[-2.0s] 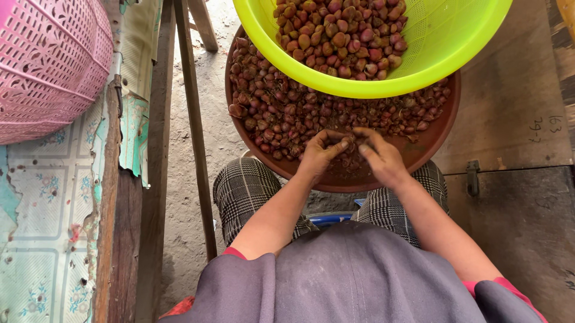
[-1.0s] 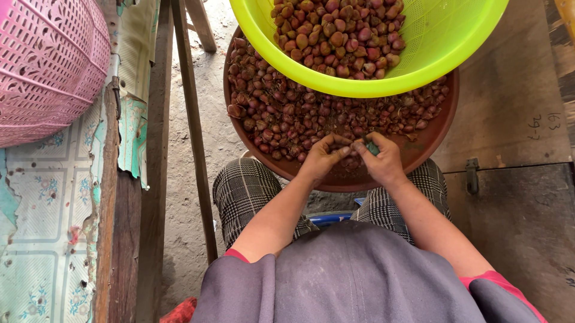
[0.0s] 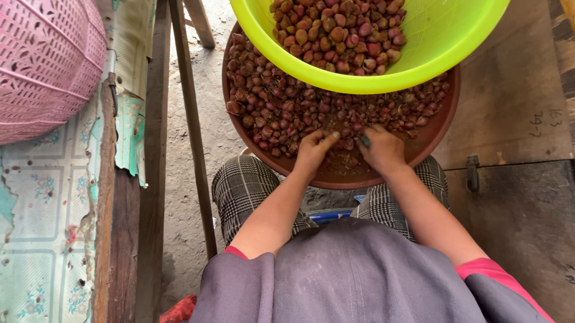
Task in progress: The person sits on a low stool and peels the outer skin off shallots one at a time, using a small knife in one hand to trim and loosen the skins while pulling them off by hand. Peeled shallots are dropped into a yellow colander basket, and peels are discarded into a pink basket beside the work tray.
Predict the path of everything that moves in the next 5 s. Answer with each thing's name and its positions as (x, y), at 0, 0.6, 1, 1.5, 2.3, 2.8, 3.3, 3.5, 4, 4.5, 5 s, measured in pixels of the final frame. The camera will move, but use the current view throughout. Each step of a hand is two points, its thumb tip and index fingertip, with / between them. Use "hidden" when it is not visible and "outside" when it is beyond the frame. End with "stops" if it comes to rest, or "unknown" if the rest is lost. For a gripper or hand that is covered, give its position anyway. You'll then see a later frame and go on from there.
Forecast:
small knife with teal handle: (364, 140) (363, 142) (370, 137) (363, 140) (383, 131) (373, 140) (362, 138) (360, 140) (359, 141) (360, 143) (365, 138)
handful of shallots: (329, 137) (348, 139) (346, 143) (337, 141) (333, 136) (336, 142) (344, 132) (343, 132) (343, 134) (343, 139) (342, 140)
left hand: (336, 135)/(336, 139) (346, 144)/(346, 139) (343, 141)/(346, 141) (338, 144)/(333, 142) (337, 138)/(334, 132) (344, 141)/(344, 138) (340, 135)/(344, 128) (340, 134)/(343, 128) (340, 135)/(346, 129) (343, 141)/(345, 137) (348, 142)/(348, 133)
right hand: (357, 142)/(362, 133) (349, 148)/(355, 137) (355, 140)/(356, 137) (352, 144)/(358, 132) (369, 133)/(373, 127) (362, 146)/(369, 136) (359, 141)/(355, 126) (355, 146)/(354, 128) (354, 145)/(354, 130) (352, 144)/(354, 136) (361, 143)/(358, 130)

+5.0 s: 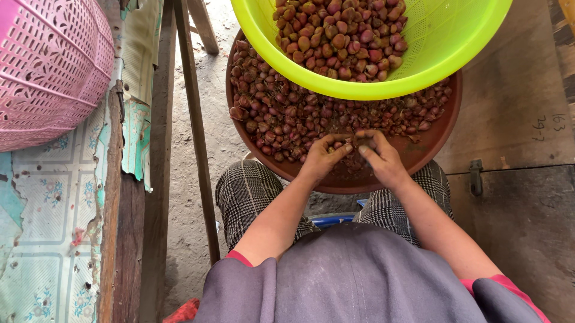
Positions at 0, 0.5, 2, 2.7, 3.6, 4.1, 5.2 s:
small knife with teal handle: (367, 144) (369, 156) (361, 140) (366, 144) (355, 147) (358, 145) (370, 137)
handful of shallots: (344, 145) (339, 147) (337, 143) (346, 142) (338, 145) (340, 146) (332, 149)
left hand: (350, 147)/(350, 138) (349, 151)/(345, 133) (341, 144)/(339, 144) (345, 145)/(346, 141) (345, 149)/(341, 145) stops
right hand: (363, 148)/(359, 136) (366, 144)/(359, 137) (346, 147)/(351, 136) (350, 145)/(353, 138) (355, 148)/(354, 141) (355, 147)/(352, 139) (356, 140)/(358, 133)

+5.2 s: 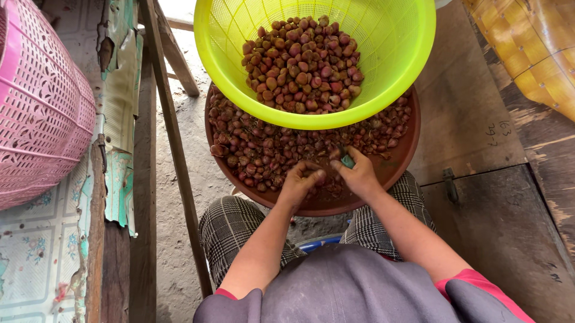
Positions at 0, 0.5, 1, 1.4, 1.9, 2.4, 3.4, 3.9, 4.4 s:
small knife with teal handle: (345, 159) (339, 166) (348, 156) (332, 170) (334, 164) (344, 161) (348, 167) (341, 176) (359, 154)
left hand: (321, 174)/(318, 171) (317, 168)/(317, 170) (316, 166)/(320, 168) (321, 169)/(319, 164) (318, 170)/(316, 159) (317, 170)/(321, 165) (313, 174)/(318, 169) (311, 171)/(316, 168) (366, 54)/(354, 33)
right hand: (333, 163)/(334, 156) (326, 177)/(325, 153) (335, 159)/(341, 139) (331, 174)/(326, 160) (337, 165)/(332, 158) (330, 171)/(328, 155) (335, 175)/(334, 157) (331, 182)/(327, 169) (349, 158)/(350, 143)

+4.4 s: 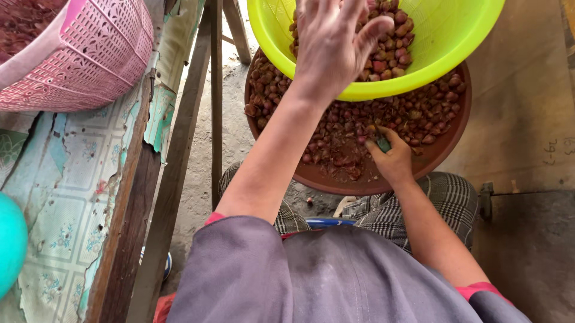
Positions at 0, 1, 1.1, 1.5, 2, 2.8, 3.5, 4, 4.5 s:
small knife with teal handle: (381, 141) (356, 154) (359, 151) (351, 154) (353, 154) (354, 160) (353, 164) (363, 154) (360, 148)
handful of shallots: hidden (336, 155) (333, 152) (338, 150) (341, 157) (335, 156) (305, 145) (329, 152) (343, 152)
left hand: (388, 18)/outside (339, 161)/(338, 154) (339, 157)/(337, 152) (337, 152)/(333, 149) (345, 158)/(341, 153) (338, 153)/(338, 155) (306, 147)/(309, 141) (330, 160)/(332, 149) (339, 154)/(338, 149)
right hand: (369, 142)/(375, 128) (345, 155)/(346, 150) (348, 152)/(352, 142) (349, 159)/(345, 147) (351, 155)/(347, 147) (341, 165)/(346, 155) (352, 170)/(347, 151) (350, 159)/(354, 146) (356, 151)/(351, 141)

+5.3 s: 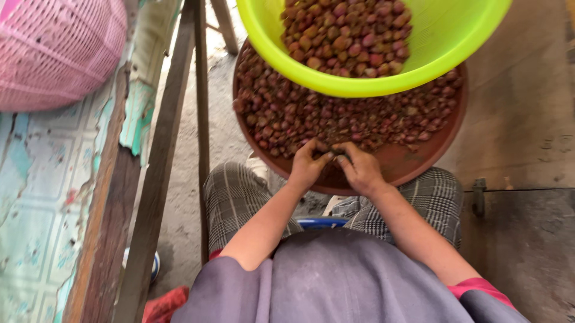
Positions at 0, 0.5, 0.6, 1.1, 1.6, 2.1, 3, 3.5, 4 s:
small knife with teal handle: (341, 154) (343, 155) (342, 154) (355, 154) (349, 153) (358, 153) (346, 152) (344, 157) (348, 151)
left hand: (331, 155)/(326, 152) (335, 159)/(330, 158) (336, 161)/(332, 159) (333, 156)/(331, 152) (326, 147)/(329, 144) (332, 152)/(335, 150) (329, 153)/(327, 145) (328, 155)/(316, 148) (325, 147)/(326, 138)

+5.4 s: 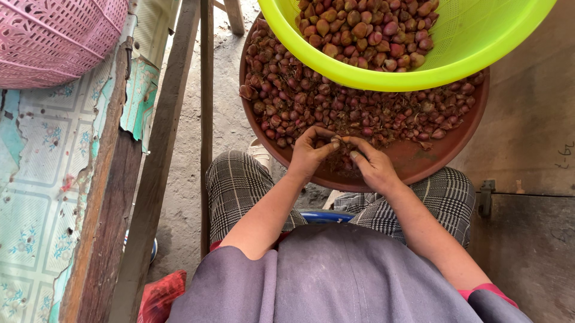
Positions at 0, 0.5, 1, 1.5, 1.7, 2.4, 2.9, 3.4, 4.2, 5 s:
small knife with teal handle: (352, 150) (353, 149) (353, 149) (363, 152) (363, 153) (377, 142) (363, 147) (361, 137) (355, 140) (376, 150)
handful of shallots: (335, 142) (337, 140) (336, 142) (340, 145) (341, 149) (318, 127) (341, 139) (343, 135) (343, 137) (344, 144)
left hand: (336, 145)/(332, 136) (336, 143)/(333, 134) (335, 145)/(333, 136) (336, 147)/(336, 138) (342, 150)/(342, 142) (326, 129)/(324, 122) (345, 139)/(339, 137) (344, 140)/(342, 134) (348, 142)/(345, 139) (347, 146)/(347, 143)
right hand: (354, 154)/(348, 140) (353, 155)/(349, 138) (356, 149)/(348, 140) (353, 151)/(353, 143) (353, 153)/(358, 147) (365, 145)/(369, 134) (350, 150)/(358, 136) (355, 144)/(356, 133) (356, 145)/(354, 136) (359, 152)/(367, 133)

